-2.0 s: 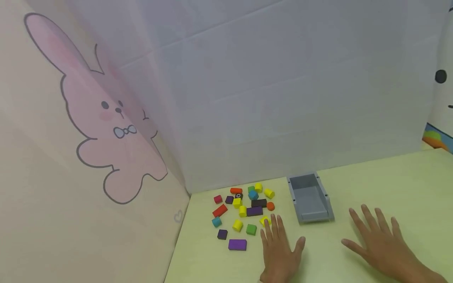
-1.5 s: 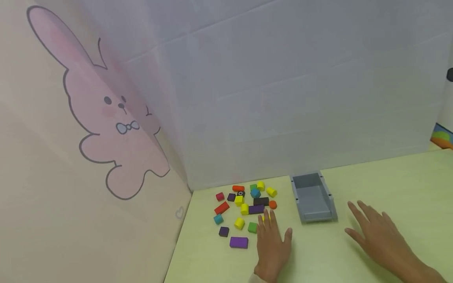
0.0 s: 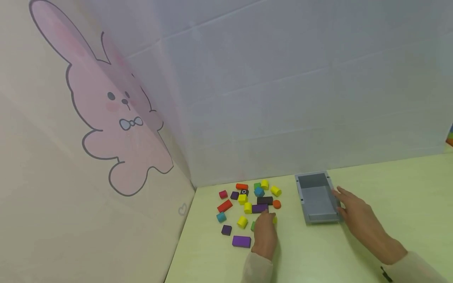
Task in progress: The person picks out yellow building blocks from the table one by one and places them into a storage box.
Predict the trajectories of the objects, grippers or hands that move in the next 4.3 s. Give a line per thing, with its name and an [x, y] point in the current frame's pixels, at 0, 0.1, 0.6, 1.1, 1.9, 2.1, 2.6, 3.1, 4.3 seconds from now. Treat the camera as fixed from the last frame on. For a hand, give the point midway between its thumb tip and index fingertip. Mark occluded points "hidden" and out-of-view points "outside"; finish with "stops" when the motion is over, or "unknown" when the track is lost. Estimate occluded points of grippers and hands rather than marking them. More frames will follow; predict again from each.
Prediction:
yellow cylinder block: [275, 220] [275, 220] [275, 219] [277, 219] [281, 215] [283, 211] [294, 205] [304, 200] [319, 200]
left hand: [273, 218] [273, 219] [274, 219] [275, 218] [278, 212] [281, 209] [291, 204] [300, 200] [314, 200]

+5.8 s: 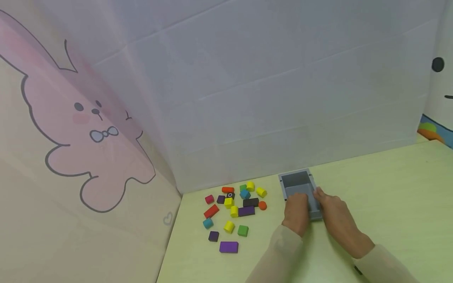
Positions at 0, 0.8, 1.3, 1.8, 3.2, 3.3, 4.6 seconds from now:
left hand: [305, 204] [306, 202] [306, 203] [307, 205] [271, 200] [268, 202] [231, 220]

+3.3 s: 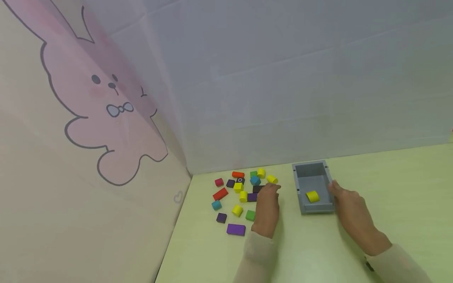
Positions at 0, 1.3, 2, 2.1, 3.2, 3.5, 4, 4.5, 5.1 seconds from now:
yellow cylinder block: [237, 211] [237, 211] [240, 208] [240, 208] [250, 202] [256, 199] [267, 197] [278, 193] [289, 190]
left hand: [279, 191] [239, 206] [239, 208] [239, 208] [250, 202] [255, 200] [267, 196] [277, 195] [288, 190]

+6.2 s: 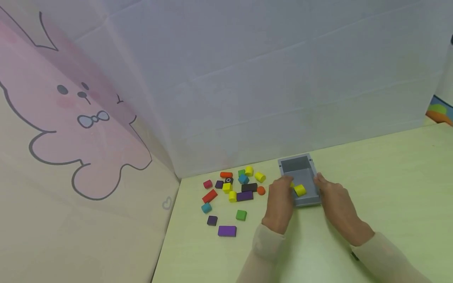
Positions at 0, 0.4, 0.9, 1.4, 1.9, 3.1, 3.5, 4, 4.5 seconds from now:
yellow cylinder block: [292, 185] [298, 185] [307, 185] [311, 188] hidden hidden hidden hidden hidden
left hand: [291, 183] [298, 184] [307, 186] [311, 185] [312, 186] [312, 182] [312, 185] stops

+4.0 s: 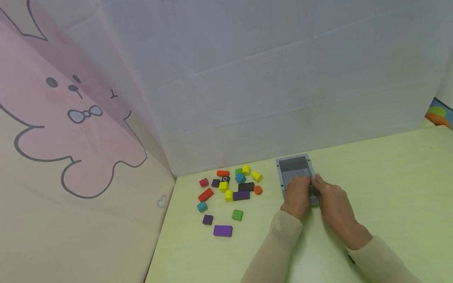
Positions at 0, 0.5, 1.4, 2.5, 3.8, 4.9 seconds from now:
left hand: [309, 186] [308, 188] [307, 186] [285, 179] [244, 188] [230, 194]

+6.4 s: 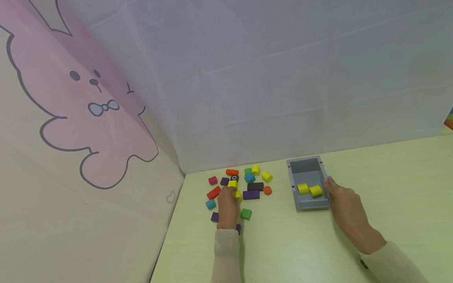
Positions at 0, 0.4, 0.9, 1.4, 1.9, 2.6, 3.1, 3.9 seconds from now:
yellow cylinder block: [237, 194] [239, 191] [245, 190] [255, 187] [264, 184] [273, 180] [283, 178] [298, 178]
left hand: [235, 193] [238, 191] [245, 189] [254, 187] [263, 184] [273, 180] [284, 178] [297, 177]

